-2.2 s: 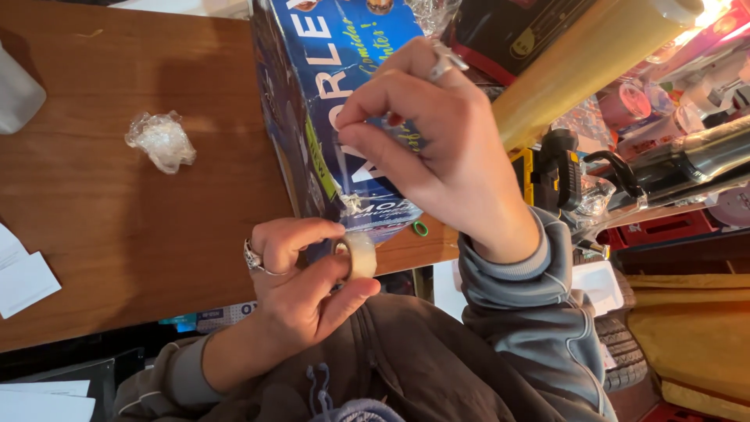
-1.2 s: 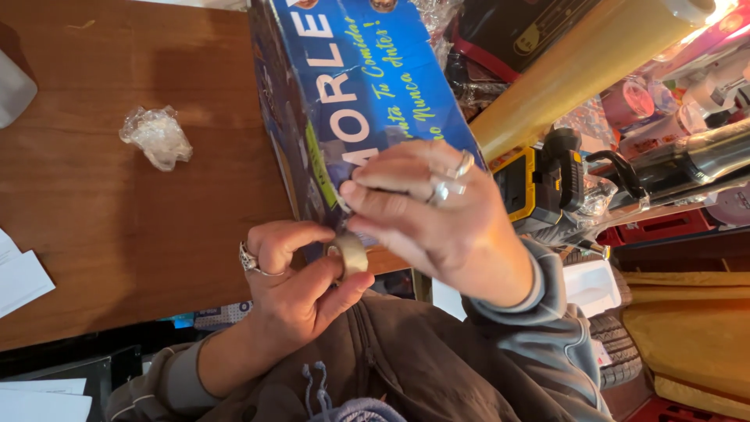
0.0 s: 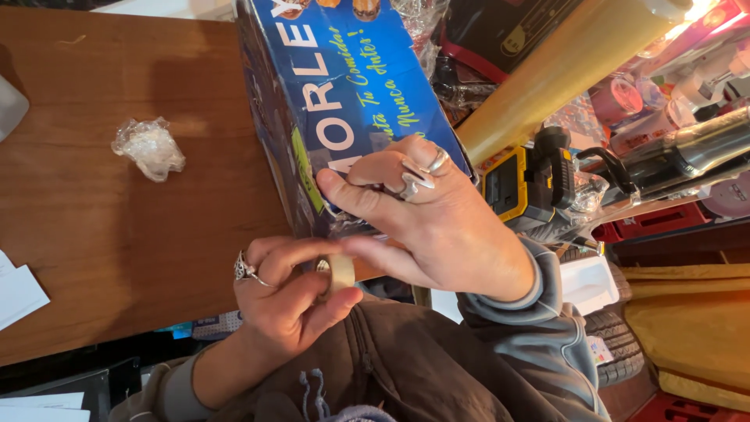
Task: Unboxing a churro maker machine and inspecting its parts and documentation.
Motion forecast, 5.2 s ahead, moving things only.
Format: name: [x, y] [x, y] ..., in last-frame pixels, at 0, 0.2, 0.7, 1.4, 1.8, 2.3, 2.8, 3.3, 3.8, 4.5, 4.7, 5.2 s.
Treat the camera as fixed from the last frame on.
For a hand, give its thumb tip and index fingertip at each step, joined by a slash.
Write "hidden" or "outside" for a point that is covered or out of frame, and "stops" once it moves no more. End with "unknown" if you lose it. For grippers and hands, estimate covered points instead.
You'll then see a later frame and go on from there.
roll of clear tape: [336, 273] [335, 273] [329, 266] [335, 275] [333, 277] [336, 273] [341, 279] [336, 277] [339, 281] [383, 290] [386, 285] [395, 285]
green-handled scissors: hidden hidden hidden hidden hidden hidden [436, 228] [395, 236] [407, 238] [409, 213] [446, 222] [446, 222]
left hand: [363, 288]/[331, 283] [366, 292]/[330, 284] [350, 284]/[325, 281] [364, 288]/[327, 282] [361, 290]/[323, 279] [359, 290]/[337, 262] [363, 293]/[341, 256] [359, 292]/[335, 255] [361, 297]/[339, 260] [400, 312]/[392, 280] [404, 308]/[382, 276] [394, 292]/[391, 278]
right hand: [355, 249]/[326, 177] [342, 247]/[324, 176] [340, 244]/[316, 176] [419, 224]/[419, 215] [423, 224]/[420, 221] [435, 220]/[438, 215] [437, 229]/[453, 218] [441, 210]/[414, 220] [443, 215]/[428, 215] [404, 218]/[408, 205] [430, 217]/[429, 202] [398, 282]/[404, 269]

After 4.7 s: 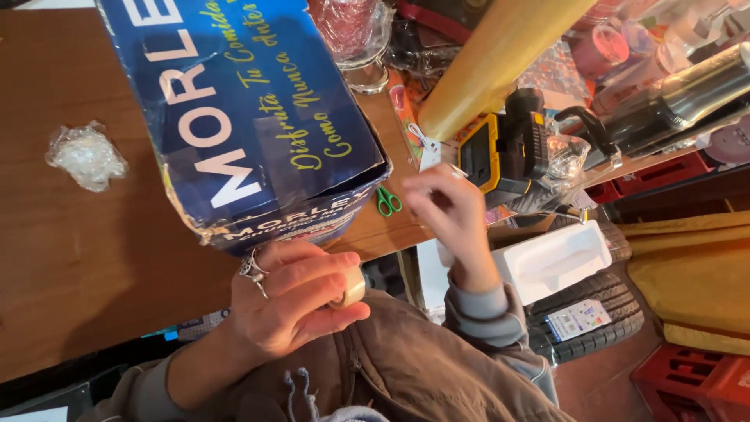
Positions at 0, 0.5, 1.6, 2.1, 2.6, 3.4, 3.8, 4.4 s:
roll of clear tape: [347, 287] [361, 284] [375, 271] [369, 256] [369, 251] [354, 246] [357, 256] [352, 251]
left hand: [372, 307]/[338, 281] [364, 290]/[349, 281] [392, 296]/[366, 278] [386, 280]/[356, 267] [385, 276]/[357, 262] [367, 274]/[347, 256] [371, 283]/[347, 273] [365, 275]/[341, 265]
right hand: [404, 201]/[402, 185] [365, 280]/[368, 266] [376, 88]/[385, 76] [326, 101]/[333, 42] [368, 202]/[360, 140] [344, 226]/[351, 155] [341, 223]/[349, 151] [340, 204]/[341, 151]

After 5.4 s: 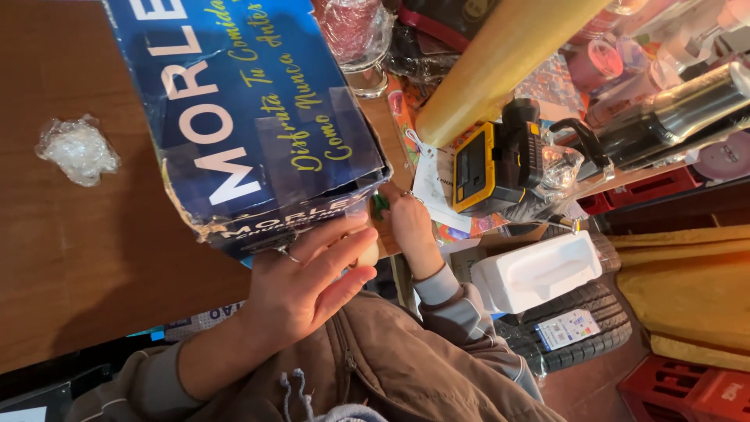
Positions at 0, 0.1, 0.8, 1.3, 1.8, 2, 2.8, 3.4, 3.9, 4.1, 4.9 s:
blue Morley churro maker box: [248, 120] [248, 120] [248, 120] [248, 120] [248, 120] [248, 120] [248, 120] [274, 122] [277, 120] [278, 137] [278, 137]
roll of clear tape: [366, 253] [366, 254] [365, 259] [363, 257] [378, 279] [375, 285] [366, 292] [370, 295] [367, 293] [366, 289] [391, 284]
green-handled scissors: [380, 204] [381, 205] [417, 208] [399, 210] [376, 209] [370, 214] [377, 203] stops
left hand: [372, 271]/[365, 233] [373, 271]/[365, 234] [374, 277]/[362, 236] [373, 279]/[361, 234] [380, 300]/[377, 261] [378, 303]/[373, 267] [369, 305]/[366, 278] [372, 307]/[370, 281] [372, 307]/[369, 280] [367, 301]/[370, 281] [391, 302]/[388, 274]
right hand: [382, 213]/[385, 194] [387, 215]/[394, 204] [418, 192]/[445, 196] [409, 192]/[419, 197] [378, 203]/[385, 184] [374, 212]/[374, 199] [359, 215]/[385, 107] [372, 229]/[382, 118] [372, 229]/[386, 122] [364, 231]/[400, 114] [450, 226]/[445, 214]

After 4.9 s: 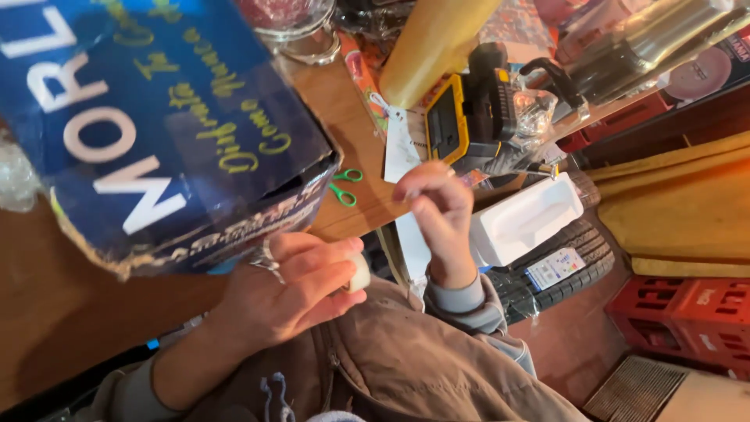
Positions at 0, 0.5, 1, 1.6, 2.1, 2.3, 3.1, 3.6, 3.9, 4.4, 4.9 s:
roll of clear tape: [355, 273] [364, 247] [355, 242] [359, 241] [363, 247] [359, 252] [356, 250] [356, 256] [362, 263] [375, 270] [370, 269]
left hand: [359, 290]/[347, 264] [365, 270]/[359, 225] [358, 257]/[354, 213] [366, 264]/[358, 218] [355, 244]/[354, 221] [345, 235]/[353, 225] [347, 242]/[346, 226] [344, 244]/[341, 228] [346, 253]/[343, 237] [351, 266]/[354, 247] [345, 262]/[357, 245]
right hand: [414, 200]/[408, 188] [377, 240]/[373, 214] [368, 230]/[371, 220] [377, 231]/[375, 218] [371, 244]/[361, 224] [371, 245]/[359, 227] [368, 239]/[363, 228] [361, 252]/[369, 218] [362, 250]/[369, 232] [371, 256]/[374, 244] [370, 259]/[380, 247]

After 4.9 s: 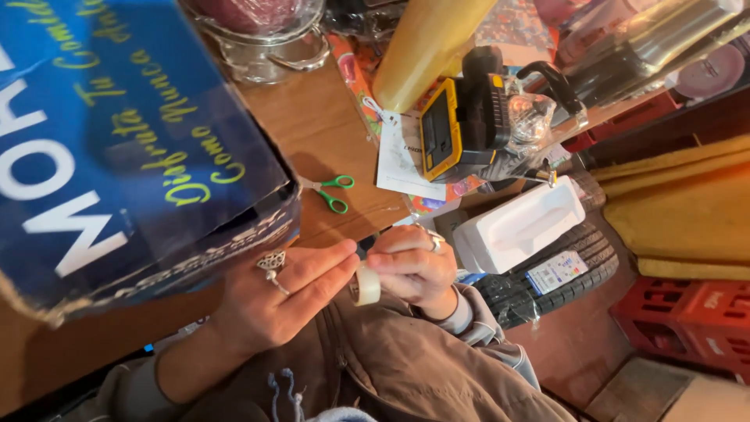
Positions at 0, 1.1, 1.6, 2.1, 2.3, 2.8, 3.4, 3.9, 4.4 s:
blue Morley churro maker box: [131, 158] [131, 158] [132, 131] [210, 116] [218, 112] [205, 111] [186, 118] [155, 97] [119, 123]
roll of clear tape: [364, 284] hidden hidden hidden hidden hidden hidden hidden [340, 156]
left hand: [339, 277]/[350, 260] [254, 328]/[231, 335] [190, 289]/[21, 204] [149, 196]/[95, 134] [96, 160]/[69, 133] outside outside outside [56, 207]/outside
right hand: [365, 271]/[375, 260] [372, 149]/[357, 130] [295, 286]/[294, 161] [324, 226]/[319, 168] [329, 223]/[326, 173] [316, 221]/[315, 166] [261, 314]/[354, 193] [271, 291]/[346, 172] [300, 145]/[300, 102]

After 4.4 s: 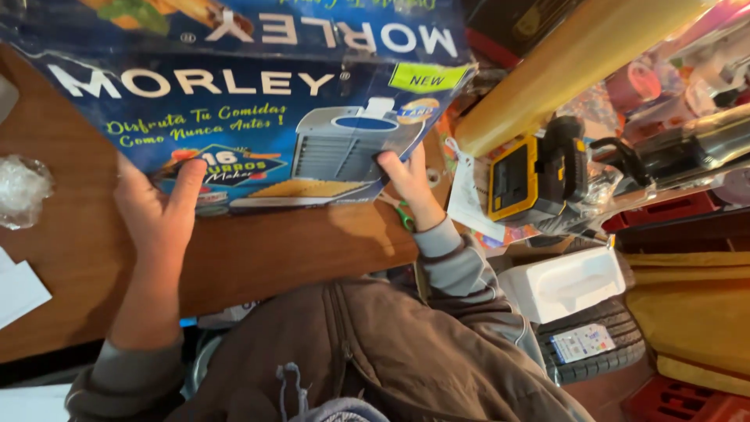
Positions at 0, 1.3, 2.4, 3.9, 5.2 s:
blue Morley churro maker box: [258, 105] [244, 88] [193, 103] [429, 269] [654, 389]
left hand: [197, 160]/[161, 135] [169, 89]/[100, 50] [148, 234]/[61, 135] [307, 338]/[315, 299] [629, 395]/[585, 318]
right hand: [383, 156]/[388, 120] [343, 213]/[352, 170] [363, 126]/[371, 96] [611, 350]/[548, 314] outside/[664, 400]

